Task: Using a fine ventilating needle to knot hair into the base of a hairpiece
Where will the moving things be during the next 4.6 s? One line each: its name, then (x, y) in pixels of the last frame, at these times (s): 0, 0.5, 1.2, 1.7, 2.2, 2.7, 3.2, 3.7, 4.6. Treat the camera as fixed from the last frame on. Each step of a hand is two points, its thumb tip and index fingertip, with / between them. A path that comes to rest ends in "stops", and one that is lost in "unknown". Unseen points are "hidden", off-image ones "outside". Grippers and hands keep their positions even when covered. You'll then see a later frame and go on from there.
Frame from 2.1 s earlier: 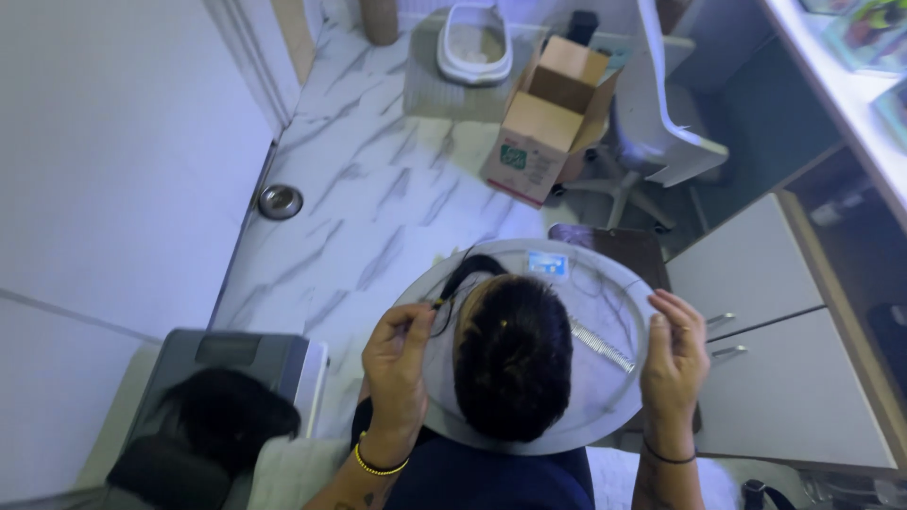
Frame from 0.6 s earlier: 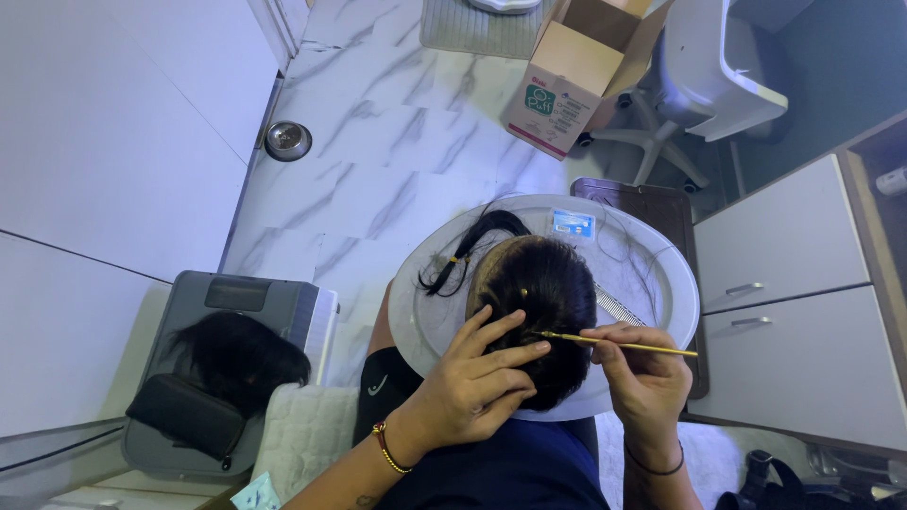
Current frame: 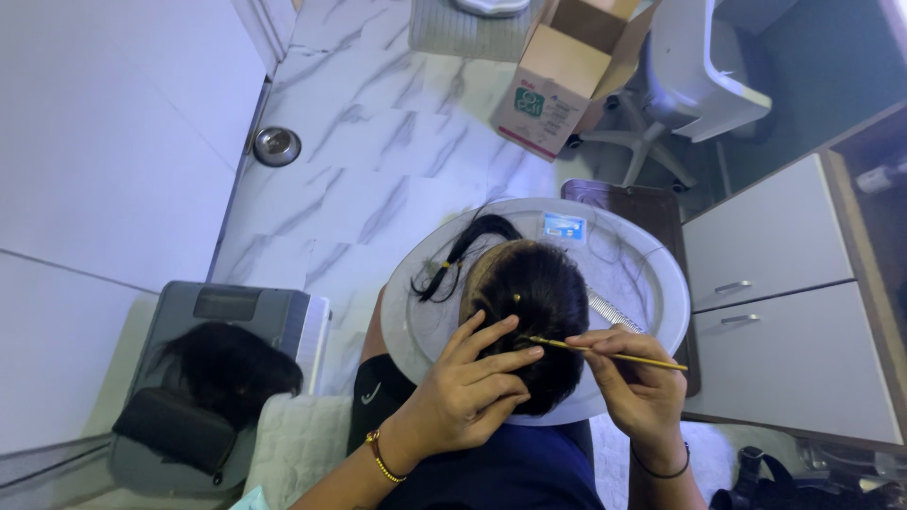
gold ventilating needle: (609, 354) (585, 313) (589, 321) (587, 323) (595, 320) (596, 320) (596, 322) (602, 335) (588, 351)
left hand: (523, 392)/(520, 395) (529, 394)/(524, 397) (505, 342)/(498, 339) (492, 319)/(481, 322) (491, 329)/(485, 335) (495, 328)/(490, 336) (492, 325)/(488, 332) (495, 330)/(493, 338) (498, 351)/(491, 354)
right hand: (589, 353)/(600, 349) (581, 313)/(590, 308) (585, 323)/(594, 312) (583, 323)/(593, 314) (592, 323)/(603, 311) (594, 323)/(607, 314) (591, 325)/(606, 318) (598, 334)/(610, 333) (590, 350)/(596, 350)

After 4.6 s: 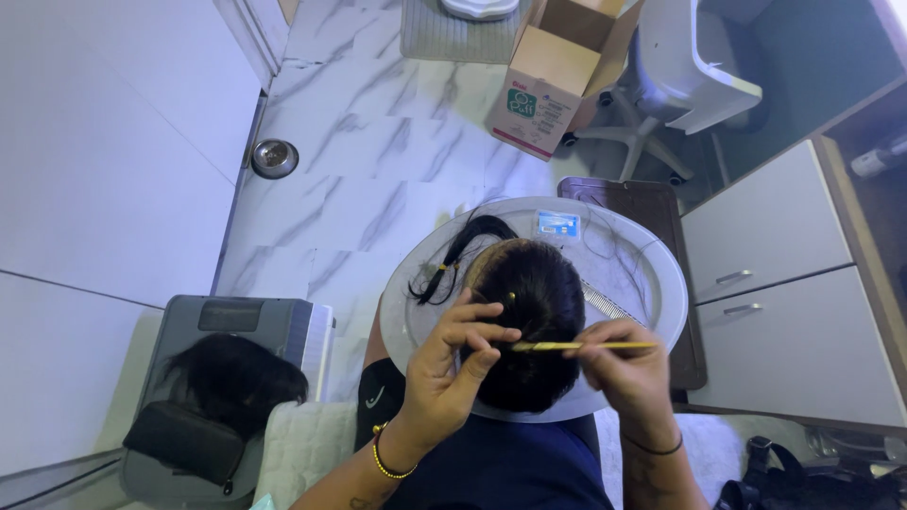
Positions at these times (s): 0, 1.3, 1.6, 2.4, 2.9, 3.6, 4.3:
gold ventilating needle: (585, 346) (616, 315) (615, 330) (602, 340) (596, 327) (590, 311) (583, 316)
left hand: (493, 348)/(486, 351) (526, 384)/(520, 388) (526, 387)/(520, 389) (525, 387)/(521, 389) (528, 388)/(523, 390) (526, 387)/(524, 392) (503, 358)/(498, 357)
right hand: (587, 344)/(594, 344) (621, 321)/(625, 311) (618, 330)/(619, 327) (592, 344)/(608, 341) (592, 330)/(605, 325) (590, 312)/(601, 306) (584, 316)/(596, 311)

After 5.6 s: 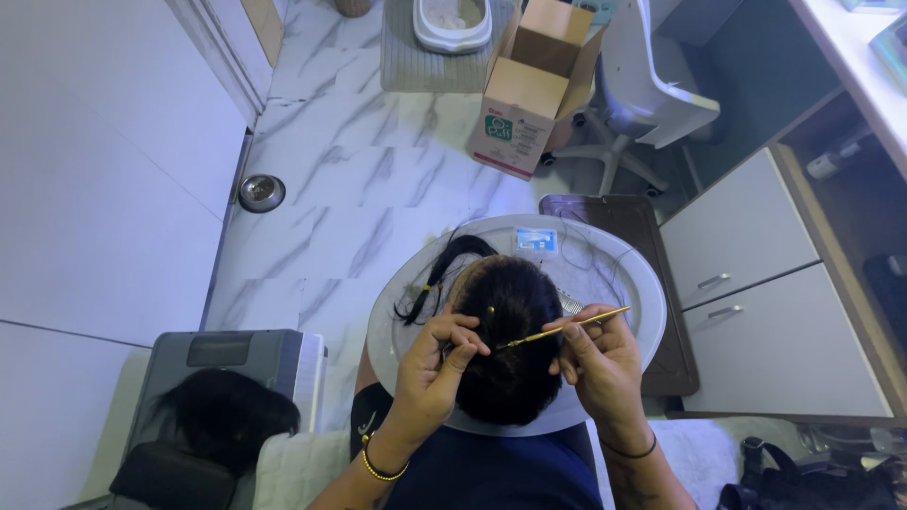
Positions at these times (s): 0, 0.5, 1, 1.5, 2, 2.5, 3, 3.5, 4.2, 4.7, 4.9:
gold ventilating needle: (565, 327) (570, 337) (619, 273) (647, 288) (637, 292) hidden hidden hidden hidden hidden hidden
tied bundle of black hair: (445, 259) (445, 259) (445, 259) (446, 252) (453, 251) (508, 213) (579, 219) (591, 214) (558, 200) (487, 153) (450, 169)
thin lock of black hair: hidden hidden hidden hidden hidden hidden hidden hidden (594, 235) (586, 208) (704, 224)
left hand: (470, 345)/(469, 351) (471, 344)/(470, 349) (467, 345)/(467, 349) (437, 307)/(427, 277) (438, 276)/(432, 271) (481, 225)/(476, 219) (538, 226)/(535, 219) (564, 219)/(564, 209) (501, 192)/(499, 188) (424, 157)/(421, 150) (422, 172)/(414, 165)
right hand: (570, 327)/(580, 323) (578, 333)/(586, 335) (616, 270)/(625, 278) (665, 277)/(638, 280) (635, 280)/(625, 265) (615, 262)/(620, 250) (556, 274)/(564, 256) (548, 263)/(555, 239) (599, 247)/(614, 230) (649, 240)/(661, 226) (718, 244)/(729, 236)

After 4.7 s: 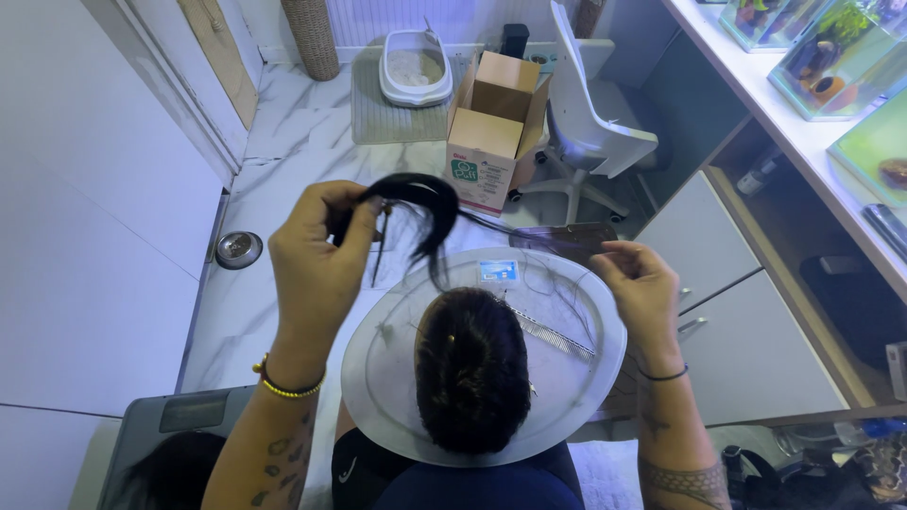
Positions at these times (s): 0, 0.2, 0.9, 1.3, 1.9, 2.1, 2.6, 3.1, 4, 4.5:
gold ventilating needle: hidden hidden (593, 301) (513, 350) (637, 261) (568, 327) (625, 273) (560, 306) (537, 340) (514, 410)
tied bundle of black hair: (418, 195) (400, 211) (407, 305) stops
thin lock of black hair: (536, 237) (641, 242) (535, 274) (457, 311) (511, 256) (509, 292) (513, 274) (495, 307) hidden hidden
left hand: (372, 202)/(369, 196) (379, 216)/(371, 210) (385, 338)/(378, 306) (458, 347)/(474, 307) (387, 308)/(395, 302) (443, 321)/(431, 266) (449, 305)/(467, 316) (471, 310)/(484, 325) (405, 338)/(415, 343) (468, 389)/(478, 393)
right hand: (594, 261)/(604, 247) (656, 259)/(664, 251) (557, 279)/(549, 275) (472, 335)/(461, 331) (595, 235)/(595, 232) (543, 283)/(525, 292) (568, 262)/(574, 254) (512, 325)/(501, 285) (493, 320)/(471, 318) (471, 394)/(445, 385)

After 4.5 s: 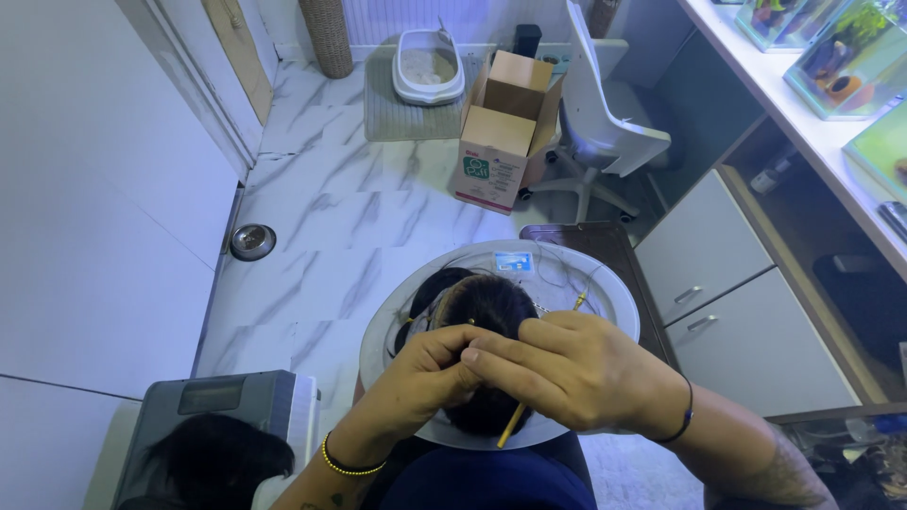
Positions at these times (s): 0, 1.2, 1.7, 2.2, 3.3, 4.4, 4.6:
gold ventilating needle: (540, 373) (540, 349) (539, 348) (541, 349) (656, 254) (548, 339) (544, 330)
thin lock of black hair: hidden hidden hidden hidden (550, 243) (491, 334) (495, 325)
right hand: (498, 359)/(475, 348) (509, 336)/(481, 324) (505, 335)/(480, 324) (506, 334)/(482, 325) (595, 239)/(611, 223) (501, 334)/(498, 310) (505, 326)/(503, 300)

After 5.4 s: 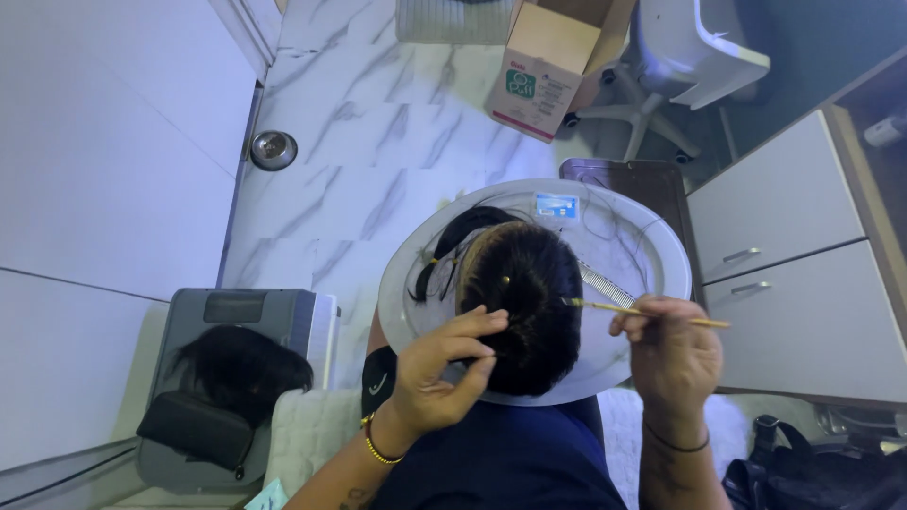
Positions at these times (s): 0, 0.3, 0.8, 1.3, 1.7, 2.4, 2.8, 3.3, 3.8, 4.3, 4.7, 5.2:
gold ventilating needle: (646, 313) (597, 319) (602, 323) (600, 324) (599, 331) (580, 295) (583, 299) (581, 301) (588, 311) (600, 300) (642, 264) (598, 315)
left hand: (490, 359)/(489, 355) (515, 368)/(514, 372) (514, 368)/(511, 375) (512, 368)/(510, 374) (513, 368)/(510, 374) (516, 368)/(514, 373) (492, 325)/(486, 321) (476, 313)/(477, 319) (487, 312)/(488, 317) (491, 316)/(490, 319) (496, 357)/(492, 359) (512, 368)/(509, 373)
right hand: (673, 315)/(644, 314) (603, 327)/(604, 318) (606, 323)/(611, 323) (602, 320)/(617, 320) (597, 329)/(614, 328) (586, 284)/(595, 287) (570, 304)/(589, 289) (574, 304)/(587, 292) (580, 313)/(597, 305) (594, 299)/(610, 294) (634, 263)/(646, 266) (589, 318)/(609, 311)

